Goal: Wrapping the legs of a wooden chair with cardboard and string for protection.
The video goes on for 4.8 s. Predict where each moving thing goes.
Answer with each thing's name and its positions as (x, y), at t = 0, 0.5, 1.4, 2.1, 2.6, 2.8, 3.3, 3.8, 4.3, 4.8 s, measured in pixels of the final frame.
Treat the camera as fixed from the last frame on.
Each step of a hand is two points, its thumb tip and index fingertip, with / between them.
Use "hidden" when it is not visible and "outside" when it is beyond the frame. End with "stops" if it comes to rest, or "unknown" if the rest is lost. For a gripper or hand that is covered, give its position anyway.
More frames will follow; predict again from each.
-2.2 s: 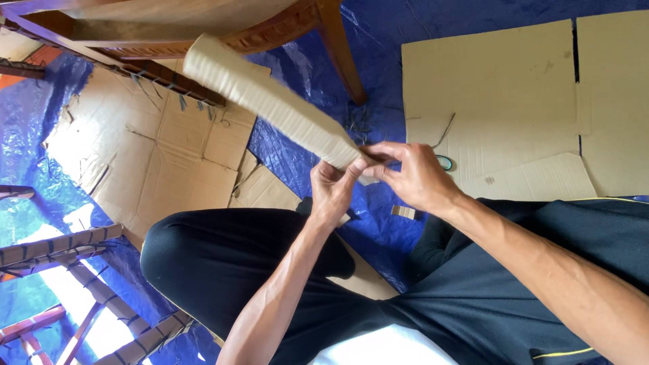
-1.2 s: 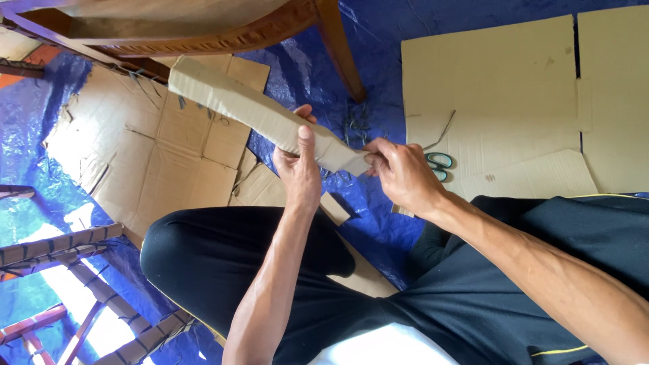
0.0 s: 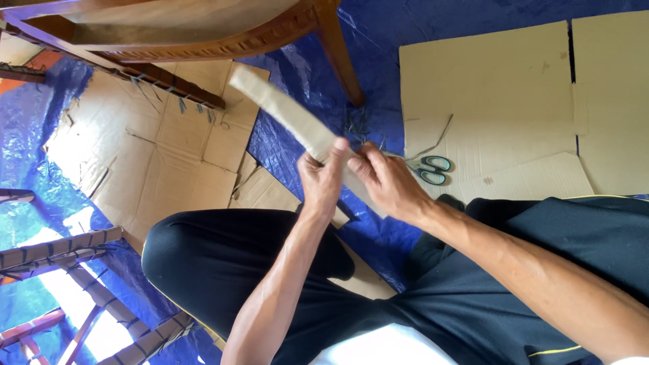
long folded cardboard strip: (307, 134) (335, 166) (310, 158) (299, 138) (291, 138) (287, 143) (287, 136) (312, 148) (337, 131) (350, 60)
left hand: (341, 140)/(345, 147) (307, 124)/(323, 126) (265, 125)/(290, 140) (334, 131)/(340, 132) (262, 120)/(274, 111) (232, 120)/(248, 108) (212, 129)/(243, 103) (278, 123)/(291, 121) (339, 138)/(339, 118) (346, 65)/(336, 62)
right hand: (354, 158)/(363, 163) (354, 172)/(352, 171) (342, 188)/(350, 173) (360, 150)/(356, 161) (362, 156)/(364, 165) (366, 158)/(366, 171) (361, 166)/(366, 156) (363, 154)/(368, 146) (354, 154)/(353, 148) (365, 67)/(368, 62)

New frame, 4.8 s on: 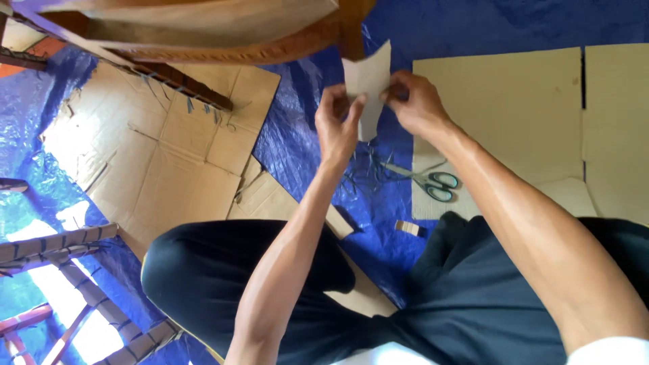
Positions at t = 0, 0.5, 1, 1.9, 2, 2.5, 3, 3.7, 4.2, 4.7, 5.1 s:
long folded cardboard strip: (368, 89) (365, 82) (353, 83) (356, 81) (355, 81) (361, 83) (360, 85) (356, 97) (355, 97) (356, 94) (357, 87)
short piece of string: (438, 165) (438, 165) (438, 165) (438, 165) (438, 165) (438, 165) (438, 165) (427, 169) (426, 170) (428, 175) (417, 131)
bunch of dark string pieces: (365, 169) (365, 169) (365, 169) (365, 169) (365, 169) (365, 169) (345, 180) (340, 205) stops
left hand: (365, 96)/(354, 91) (357, 91)/(343, 91) (354, 89)/(337, 82) (355, 80)/(337, 64) (356, 81)/(338, 64) (358, 80)/(339, 67) (357, 80)/(338, 67) (352, 85)/(335, 70) (352, 84)/(335, 68) (353, 83)/(337, 68) (354, 78)/(336, 63)
right hand: (383, 95)/(387, 91) (377, 78)/(377, 67) (354, 98)/(363, 71) (346, 91)/(362, 68) (348, 96)/(360, 71) (354, 108)/(378, 69) (342, 203)/(350, 175) (395, 187)/(396, 184) (379, 232)/(381, 225) (403, 176)/(405, 179) (420, 139)/(416, 138)

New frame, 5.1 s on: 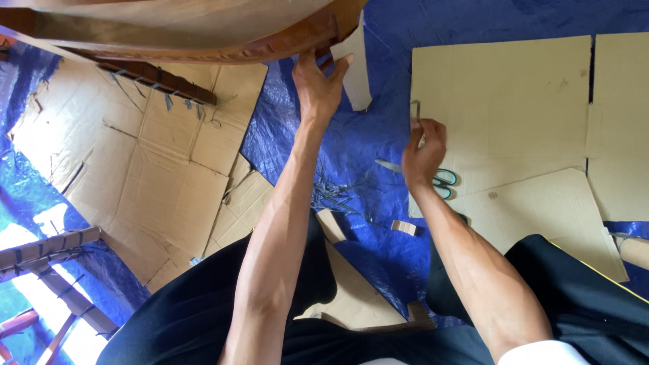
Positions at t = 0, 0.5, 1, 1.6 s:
long folded cardboard strip: (354, 65) (356, 59) (356, 69) (343, 57)
left hand: (351, 55)/(331, 37) (351, 51)/(332, 29) (339, 63)/(332, 42) (312, 64)/(316, 49)
right hand: (420, 123)/(416, 122) (379, 32)/(377, 27) (335, 61)/(350, 20) (321, 48)/(348, 18)

